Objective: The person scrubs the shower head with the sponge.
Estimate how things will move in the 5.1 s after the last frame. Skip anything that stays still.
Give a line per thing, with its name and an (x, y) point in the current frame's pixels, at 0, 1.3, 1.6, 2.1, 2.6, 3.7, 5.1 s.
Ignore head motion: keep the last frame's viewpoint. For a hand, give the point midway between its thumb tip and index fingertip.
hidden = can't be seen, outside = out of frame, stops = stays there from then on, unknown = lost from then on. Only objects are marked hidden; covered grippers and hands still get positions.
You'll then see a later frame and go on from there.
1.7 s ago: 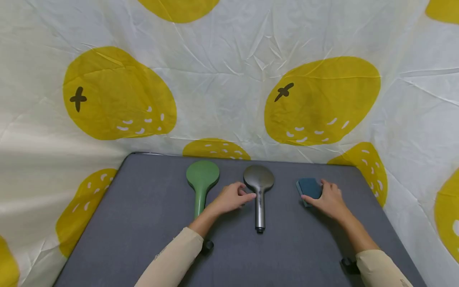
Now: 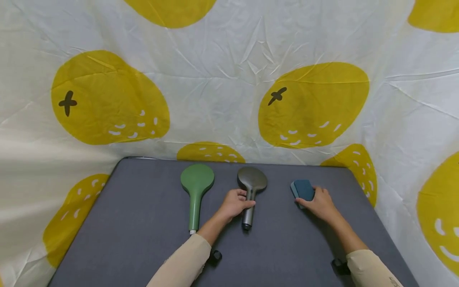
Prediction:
gray metallic shower head: (252, 188) (246, 169) (245, 168) (247, 169) (247, 172) (251, 175) (245, 168)
blue sponge: (303, 191) (278, 168) (269, 168) (252, 178) (247, 180) (253, 140) (243, 170)
left hand: (256, 200) (250, 187) (249, 186) (253, 190) (252, 196) (254, 193) (251, 188)
right hand: (312, 195) (288, 172) (276, 172) (259, 182) (256, 185) (259, 141) (251, 176)

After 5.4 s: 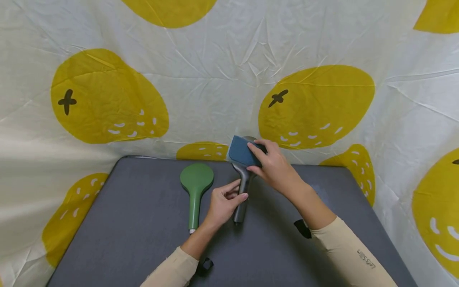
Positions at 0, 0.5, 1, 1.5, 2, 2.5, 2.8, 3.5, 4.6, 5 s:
blue sponge: (246, 152) (259, 134) (251, 153) (245, 174) (259, 153) (265, 144) (256, 161) (249, 172) (264, 141) (252, 163)
right hand: (253, 158) (266, 137) (260, 159) (255, 181) (268, 158) (273, 149) (264, 167) (258, 179) (272, 146) (261, 169)

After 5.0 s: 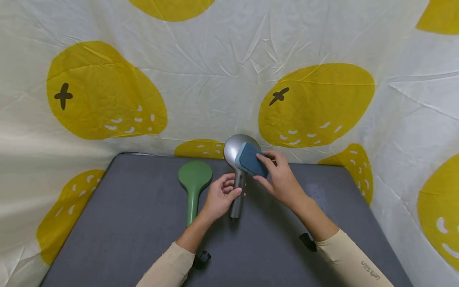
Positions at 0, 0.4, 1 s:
blue sponge: (252, 161) (245, 174) (251, 151)
right hand: (261, 167) (254, 182) (257, 155)

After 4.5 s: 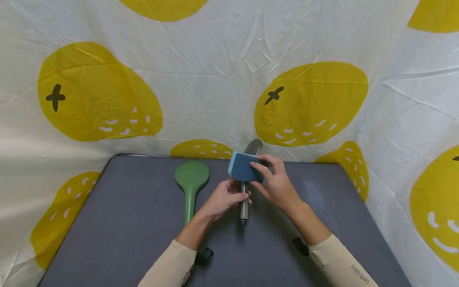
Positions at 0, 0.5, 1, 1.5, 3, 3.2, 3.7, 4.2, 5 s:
blue sponge: (246, 167) (253, 161) (246, 159) (240, 172) (247, 156) (240, 168) (241, 163) (254, 138) (248, 155)
right hand: (257, 174) (264, 168) (256, 166) (250, 179) (257, 163) (249, 176) (251, 170) (262, 144) (256, 163)

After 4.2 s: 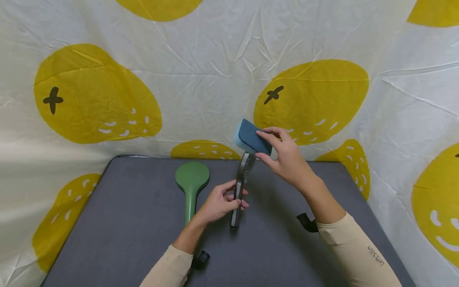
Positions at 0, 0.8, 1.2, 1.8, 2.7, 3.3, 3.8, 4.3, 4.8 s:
blue sponge: (253, 140) (247, 158) (241, 176) (252, 153) (271, 149) (263, 143) (250, 146) (265, 145) (265, 164)
right hand: (261, 145) (256, 165) (250, 184) (259, 159) (280, 152) (270, 147) (256, 151) (274, 148) (270, 167)

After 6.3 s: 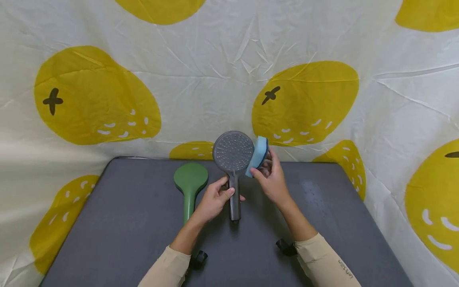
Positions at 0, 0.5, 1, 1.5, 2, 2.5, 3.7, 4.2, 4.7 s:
gray metallic shower head: (233, 164) (239, 174) (235, 171) (239, 173) (240, 182) (240, 176) (240, 181) (239, 178) (239, 175)
blue sponge: (257, 156) (252, 139) (236, 169) (239, 162) (246, 151) (239, 176) (250, 150) (245, 177) (247, 175)
left hand: (242, 185) (244, 191) (241, 189) (244, 192) (244, 203) (243, 194) (242, 202) (244, 196) (244, 194)
right hand: (263, 157) (258, 144) (243, 176) (244, 169) (250, 156) (245, 183) (255, 156) (250, 185) (253, 180)

